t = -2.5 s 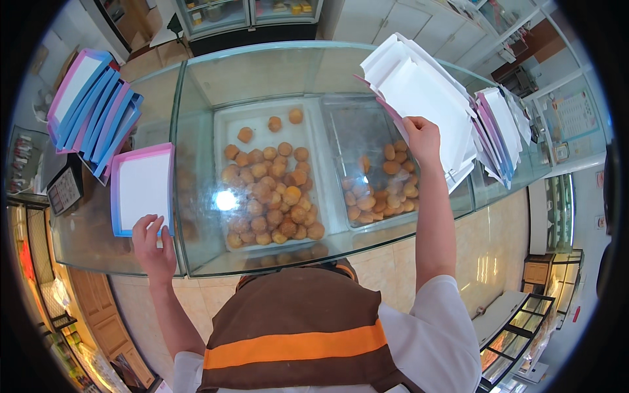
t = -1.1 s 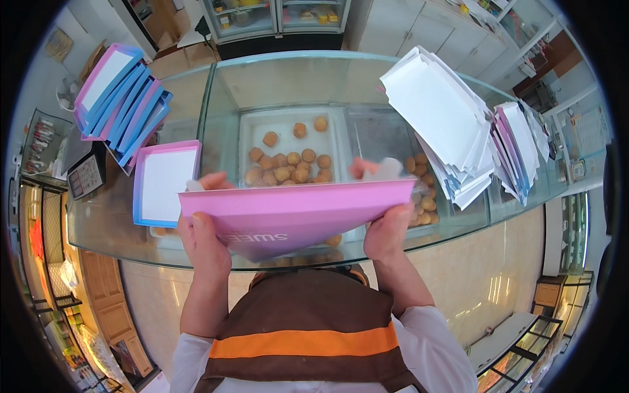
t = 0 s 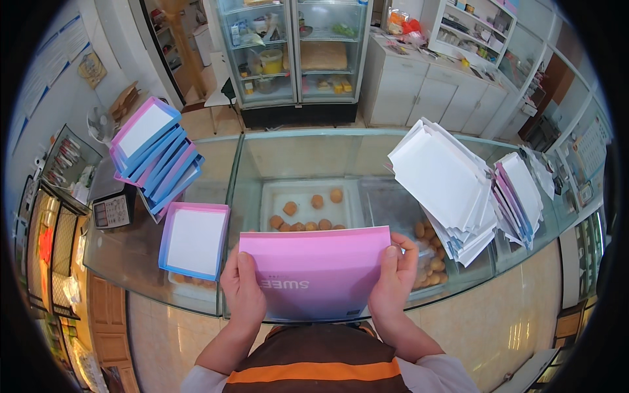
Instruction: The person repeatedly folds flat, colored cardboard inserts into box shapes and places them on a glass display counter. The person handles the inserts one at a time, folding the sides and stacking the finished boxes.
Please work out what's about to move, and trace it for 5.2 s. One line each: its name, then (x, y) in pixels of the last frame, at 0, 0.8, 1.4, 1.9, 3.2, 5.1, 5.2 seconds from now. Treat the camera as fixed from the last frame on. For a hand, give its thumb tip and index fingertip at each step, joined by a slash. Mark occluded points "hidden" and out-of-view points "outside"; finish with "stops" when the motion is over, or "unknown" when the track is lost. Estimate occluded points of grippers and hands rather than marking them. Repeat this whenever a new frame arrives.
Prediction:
pink and blue cardboard box: (314, 275) (317, 256) (316, 251) (324, 242) (326, 247) (315, 240) (317, 240)
left hand: (242, 253)/(249, 245) (276, 307)/(279, 303) (280, 304)/(283, 300) (351, 293)/(353, 284) (361, 292)/(361, 283) (348, 282)/(349, 275) (348, 279)/(348, 274)
right hand: (389, 247)/(387, 241) (362, 288)/(360, 286) (369, 289)/(347, 275) (377, 285)/(358, 264) (368, 293)/(371, 270) (364, 286)/(361, 278) (364, 286)/(361, 278)

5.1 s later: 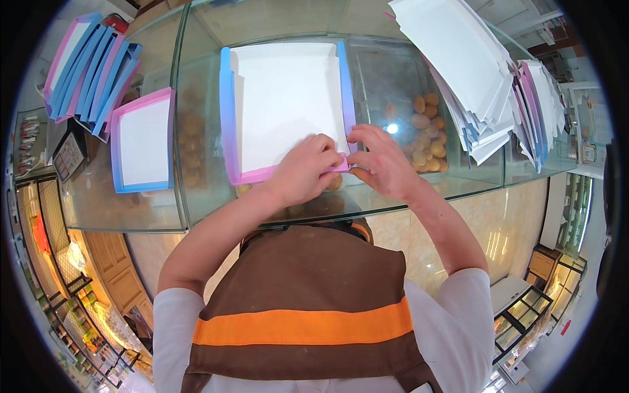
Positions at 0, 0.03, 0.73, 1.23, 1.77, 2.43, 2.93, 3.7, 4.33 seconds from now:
pink and blue cardboard box: (287, 110) (290, 110) (292, 85) (238, 158) (266, 182) (283, 192) (265, 168) (285, 149) (284, 137)
left hand: (335, 167)/(336, 158) (335, 163)/(335, 157) (309, 145)/(281, 149) (167, 142)/(180, 107) (191, 167)/(186, 161) (188, 186)/(198, 163) (166, 173)/(178, 163) (250, 203)/(257, 201) (249, 200)/(250, 198)
right hand: (356, 172)/(352, 161) (357, 171)/(352, 160) (344, 158)/(365, 107) (356, 113)/(341, 98) (404, 120)/(388, 129) (403, 159)/(386, 147) (418, 153)/(388, 132) (356, 198)/(351, 197) (346, 193)/(333, 171)

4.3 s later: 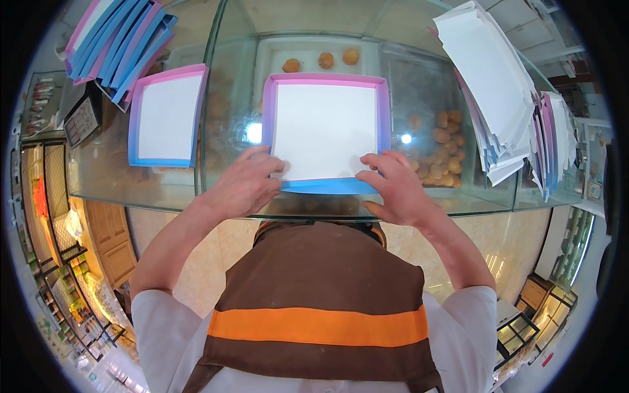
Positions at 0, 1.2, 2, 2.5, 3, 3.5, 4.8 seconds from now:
pink and blue cardboard box: (326, 133) (361, 109) (313, 83) (163, 101) (152, 112) stops
pink and blue cardboard box: (486, 76) (486, 76) (486, 76) (493, 66) (539, 14) (330, 109) (354, 202)
left hand: (272, 191)/(274, 189) (374, 184)/(382, 172) (292, 152)/(298, 147) (177, 138)/(174, 126) (189, 109)/(170, 87) (158, 122)/(188, 83) (178, 175)/(194, 105)
right hand: (370, 196)/(362, 173) (394, 187)/(398, 171) (390, 177)/(395, 156) (472, 104)/(485, 93) (566, 134)/(552, 128) (476, 168)/(465, 119) (500, 183)/(473, 142)

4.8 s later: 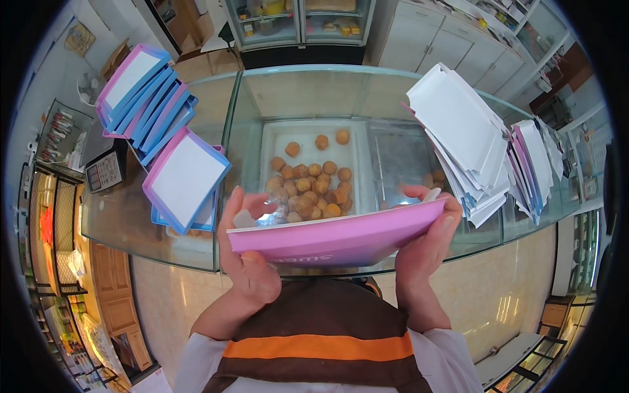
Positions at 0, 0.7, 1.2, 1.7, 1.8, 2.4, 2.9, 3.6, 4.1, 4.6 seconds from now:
pink and blue cardboard box: (336, 241) (338, 230) (337, 217) (326, 185) (321, 216) (318, 198) (318, 192) (325, 183) (320, 207) (323, 220)
left hand: (223, 225)/(229, 181) (243, 213)/(249, 215) (239, 198)/(248, 184) (236, 183)/(242, 179) (239, 218)/(244, 214) (283, 247)/(288, 242) (315, 248)/(319, 245) (336, 231)/(331, 228) (241, 206)/(248, 184) (238, 205)/(241, 195)
right hand: (452, 217)/(430, 192) (423, 214)/(421, 215) (429, 205)/(420, 190) (422, 187)/(408, 188) (402, 226)/(399, 226) (367, 241)/(357, 231) (379, 235)/(355, 210) (358, 235)/(369, 204) (395, 172)/(375, 179) (396, 201)/(398, 189)

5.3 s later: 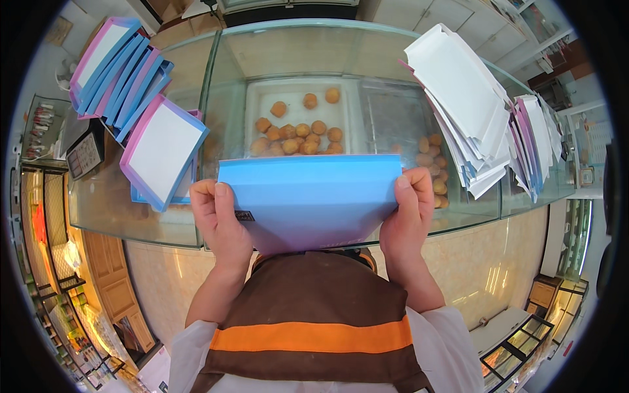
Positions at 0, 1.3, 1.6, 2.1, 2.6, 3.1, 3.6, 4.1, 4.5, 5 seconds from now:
pink and blue cardboard box: (311, 203) (309, 180) (310, 174) (323, 162) (328, 162) (250, 112) (160, 141) stops
left hand: (215, 187)/(220, 190) (265, 226)/(270, 219) (266, 227)/(267, 222) (342, 226)/(348, 216) (347, 223)/(354, 216) (248, 182)/(253, 175) (173, 171)/(170, 162) (174, 185)/(168, 175) (196, 186)/(191, 177) (212, 193)/(208, 184)
right hand: (401, 183)/(401, 179) (357, 226)/(346, 219) (366, 215)/(342, 193) (374, 217)/(355, 186) (366, 224)/(366, 208) (377, 202)/(387, 179) (443, 112)/(450, 106) (439, 107)/(441, 108) (440, 111)/(441, 113) (478, 134)/(485, 140)

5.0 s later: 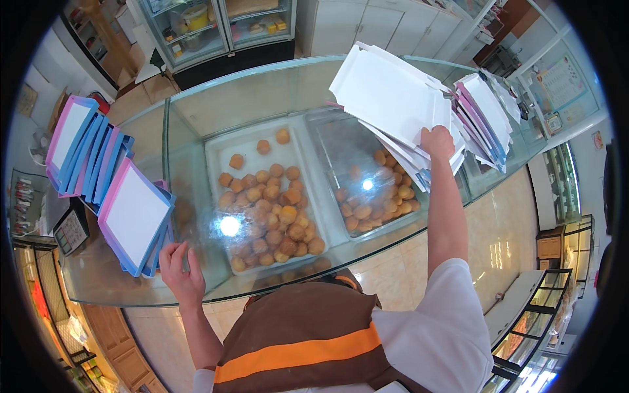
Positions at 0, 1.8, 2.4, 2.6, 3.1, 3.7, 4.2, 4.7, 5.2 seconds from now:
pink and blue cardboard box: (389, 95) (256, 111) (241, 235) (234, 247) (246, 260) (255, 252) (232, 216) (254, 217) (260, 205)
left hand: (189, 253)/(184, 246) (212, 230)/(209, 213) (173, 262)/(159, 224) (166, 270)/(149, 236) (171, 280)/(173, 272) (180, 253)/(190, 240) (146, 230)/(152, 222) (230, 281)/(230, 278) (243, 270)/(242, 267)
right hand: (425, 131)/(434, 134) (455, 114)/(438, 91) (331, 194)/(309, 157) (326, 207)/(315, 170) (345, 213)/(341, 198) (343, 210)/(329, 200) (352, 162)/(338, 153) (333, 246)/(328, 246) (334, 231)/(305, 220)

